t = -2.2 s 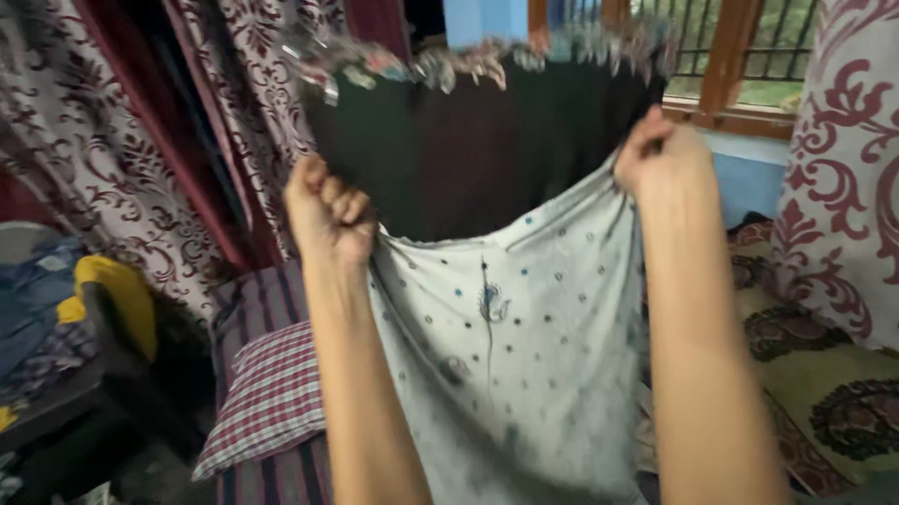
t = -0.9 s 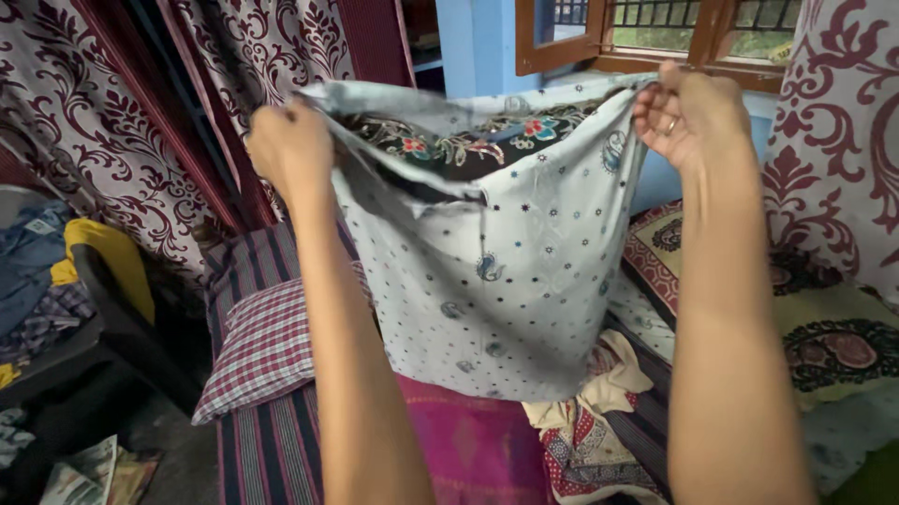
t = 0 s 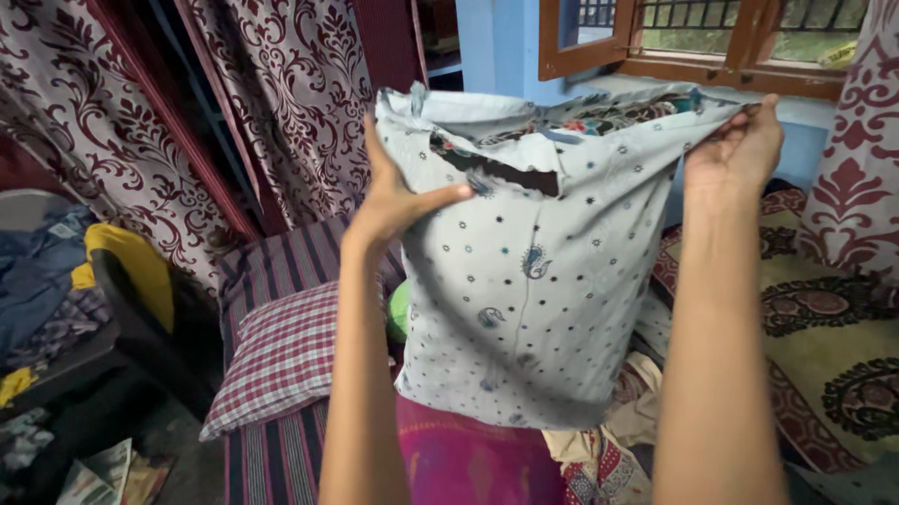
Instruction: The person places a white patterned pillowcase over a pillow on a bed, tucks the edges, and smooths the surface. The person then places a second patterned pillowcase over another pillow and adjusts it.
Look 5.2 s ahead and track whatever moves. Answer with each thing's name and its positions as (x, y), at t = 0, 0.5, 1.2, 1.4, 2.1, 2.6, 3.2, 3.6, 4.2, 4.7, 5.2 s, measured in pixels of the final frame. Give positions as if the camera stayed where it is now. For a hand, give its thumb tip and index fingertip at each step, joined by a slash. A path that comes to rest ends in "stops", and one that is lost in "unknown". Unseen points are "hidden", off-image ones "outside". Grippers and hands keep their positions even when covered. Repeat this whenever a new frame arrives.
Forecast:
dark floral embroidered pillow: (520, 171) (596, 126) (520, 171) (493, 173) (515, 193) (507, 201) (529, 214) (507, 213) (550, 168) (557, 164) (540, 169)
left hand: (472, 174)/(381, 106) (436, 178)/(402, 144) (438, 181)/(394, 128) (441, 179)/(387, 106) (427, 145)/(401, 103) (421, 140)/(400, 116) (520, 114)/(503, 133) (502, 104)/(507, 152) (451, 106)/(464, 143) (458, 106)/(466, 140) (481, 111)/(482, 159)
right hand: (775, 93)/(757, 111) (736, 92)/(746, 100) (518, 109)/(539, 132) (493, 138)/(540, 138) (526, 139)/(569, 123) (506, 149)/(545, 172) (555, 84)/(546, 104) (504, 145)/(495, 154) (632, 163)/(640, 185) (703, 13)/(707, 13) (575, 157)/(628, 163)

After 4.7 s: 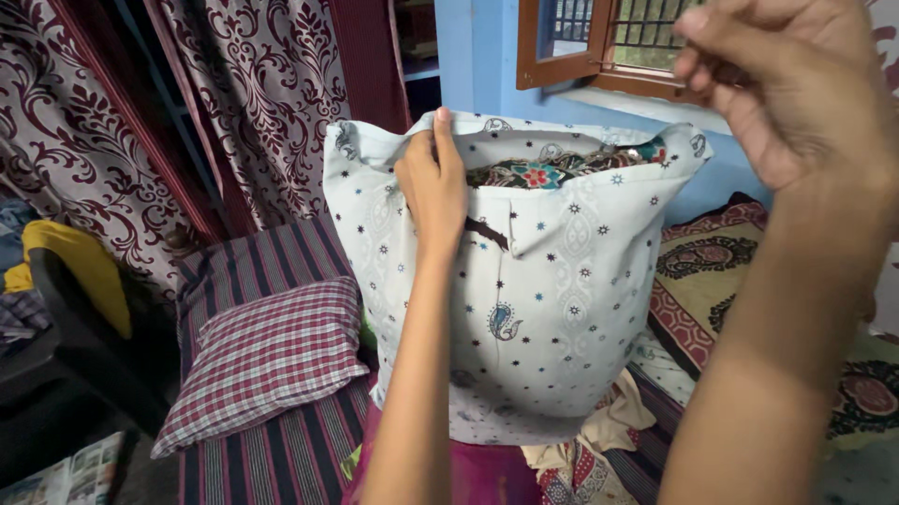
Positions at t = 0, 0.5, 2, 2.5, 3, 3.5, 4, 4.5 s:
white patterned pillowcase: (506, 288) (506, 293) (452, 307) (503, 324) (506, 328) (508, 320) (503, 319) (503, 312)
dark floral embroidered pillow: (541, 174) (523, 178) (491, 219) (521, 206) (510, 212) (499, 214) (478, 220) (469, 214)
left hand: (440, 110)/(447, 145) (463, 116)/(463, 166) (632, 247)/(624, 222) (408, 203)/(384, 207) (500, 169)/(450, 203) (383, 105)/(413, 138) (342, 161)/(297, 154) (360, 204)/(280, 124)
right hand: (695, 25)/(698, 25) (557, 166)/(609, 174) (658, 86)/(653, 87) (654, 89)/(652, 91) (646, 87)/(645, 91) (656, 88)/(654, 97) (644, 95)/(642, 102) (660, 94)/(657, 103)

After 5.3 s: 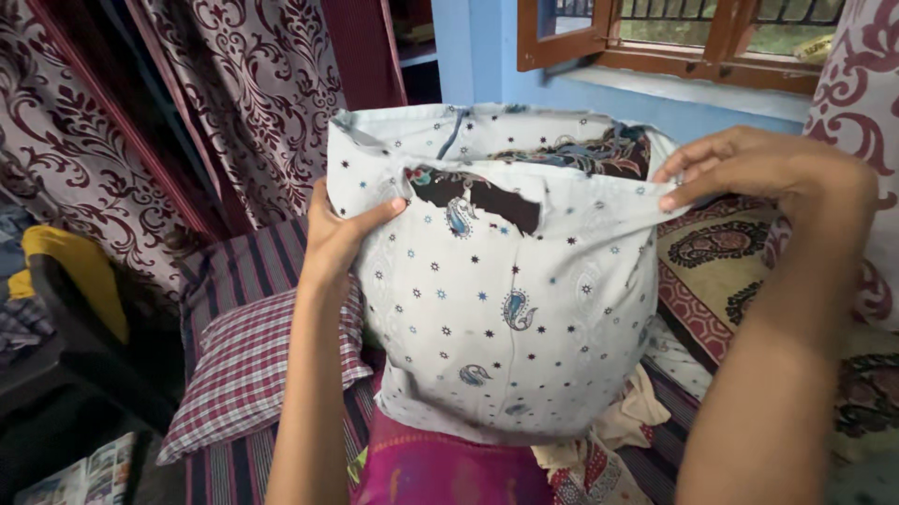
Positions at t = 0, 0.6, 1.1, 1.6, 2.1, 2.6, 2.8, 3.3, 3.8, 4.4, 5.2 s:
white patterned pillowcase: (503, 288) (501, 283) (485, 327) (481, 308) (484, 276) (453, 274) (483, 285) (573, 263) (469, 273) (461, 273) (452, 261)
dark floral embroidered pillow: (562, 160) (566, 151) (533, 201) (526, 152) (547, 106) (503, 145) (552, 69) (547, 116) (483, 334) (471, 350) (472, 315)
left hand: (400, 207)/(354, 177) (392, 204)/(365, 173) (389, 310)/(385, 269) (354, 220)/(344, 214) (326, 165)/(311, 157) (250, 119)/(279, 152) (253, 112)/(276, 193) (323, 138)/(322, 161) (396, 296)/(385, 304) (420, 321)/(382, 318) (403, 291)/(403, 281)
right hand: (659, 202)/(656, 190) (708, 109)/(731, 67) (599, 259)/(589, 232) (628, 174)/(594, 168) (652, 144)/(627, 154) (675, 110)/(669, 87) (727, 81)/(721, 56) (630, 159)/(659, 158) (579, 260)/(560, 302) (514, 330)/(537, 301) (522, 310)/(525, 291)

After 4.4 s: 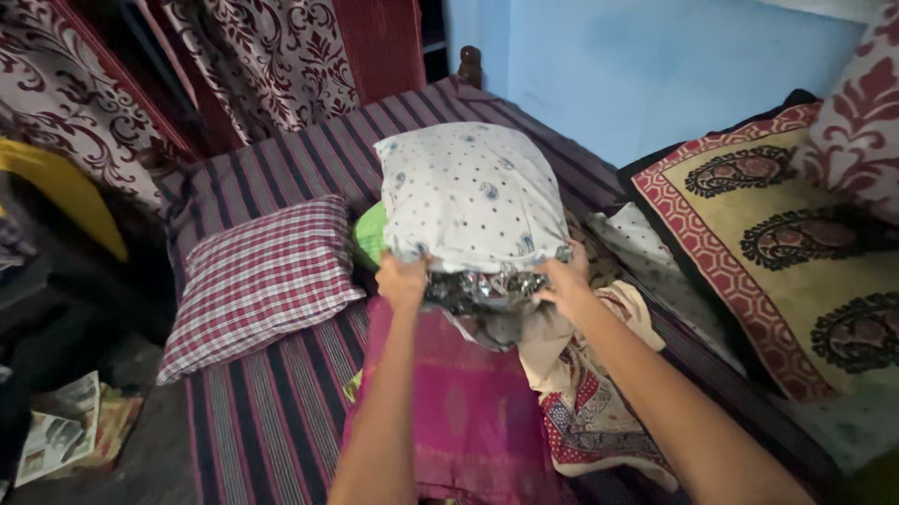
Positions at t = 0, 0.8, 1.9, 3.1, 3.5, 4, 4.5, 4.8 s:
dark floral embroidered pillow: (485, 288) (487, 250) (485, 259) (467, 282) stops
left hand: (430, 256)/(388, 252) (411, 223)/(411, 212) (515, 313)/(515, 315) (519, 293)/(515, 293) (508, 304)/(509, 306) (507, 303)/(509, 298) (512, 310)/(512, 313) (505, 307)/(508, 310)
right hand: (532, 267)/(559, 236) (541, 245)/(546, 225) (545, 259)/(543, 267) (517, 320)/(512, 320) (511, 342)/(528, 350) (514, 306)/(520, 300) (510, 282)/(511, 279) (525, 285)/(520, 289)

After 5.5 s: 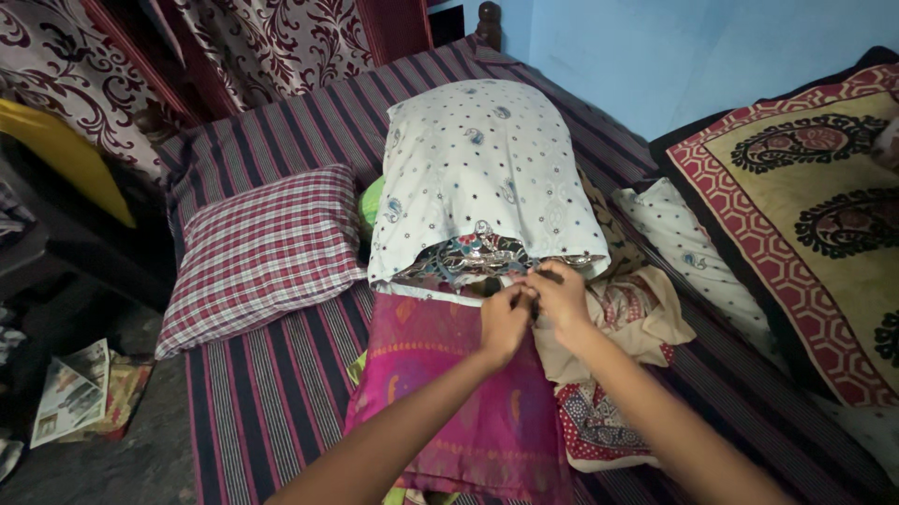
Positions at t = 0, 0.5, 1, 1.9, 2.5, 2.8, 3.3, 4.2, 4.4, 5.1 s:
dark floral embroidered pillow: (478, 258) (479, 256) (475, 254) (457, 252) (443, 258) (440, 259) (455, 253) (469, 246) (483, 242) (482, 246)
left hand: (530, 291)/(533, 301) (519, 280)/(521, 281) (513, 281)/(517, 283) (518, 244)/(522, 253) (524, 239)/(528, 237) (522, 253)/(519, 251) (536, 249)/(529, 256) (514, 250)/(518, 255) (493, 252)/(495, 262) (466, 260)/(456, 271)
right hand: (530, 277)/(529, 276) (550, 280)/(550, 272) (555, 281)/(559, 278) (537, 243)/(537, 236) (534, 237)/(528, 241) (535, 236)/(529, 240) (551, 226)/(543, 226) (545, 250)/(547, 246) (572, 244)/(570, 241) (547, 249)/(551, 231)

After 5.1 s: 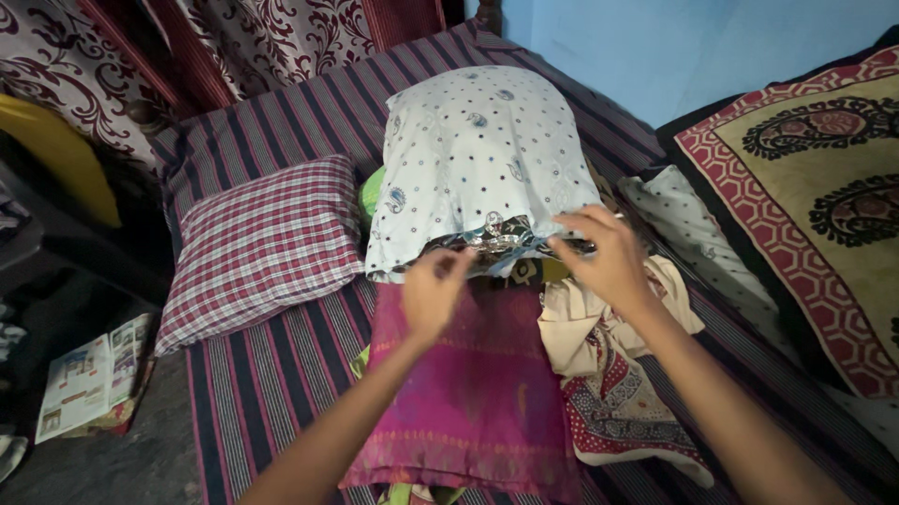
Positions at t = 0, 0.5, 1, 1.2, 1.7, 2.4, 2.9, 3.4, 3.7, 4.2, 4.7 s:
white patterned pillowcase: (485, 161) (486, 160) (484, 160) (483, 160) (487, 174) (482, 185) (495, 198) (491, 236) (498, 235) (496, 280) (555, 287)
dark floral embroidered pillow: (489, 238) (485, 244) (489, 246) (492, 243) (497, 265) hidden hidden hidden hidden hidden hidden
left hand: (472, 254)/(462, 264) (501, 273)/(494, 276) (450, 253)/(430, 257) (467, 248)/(450, 256) (459, 300)/(455, 309) (438, 298)/(430, 322) (436, 249)/(416, 252) (441, 296)/(401, 273) (439, 225)/(424, 244) (433, 314)/(428, 303) (472, 361)/(472, 345)
right hand: (556, 242)/(560, 223) (563, 246)/(563, 242) (571, 235)/(563, 221) (527, 256)/(516, 244) (491, 337)/(487, 321) (566, 222)/(571, 227) (583, 228)/(596, 216) (596, 263)/(598, 253) (564, 213)/(605, 194) (593, 300)/(588, 289) (667, 270)/(667, 243)

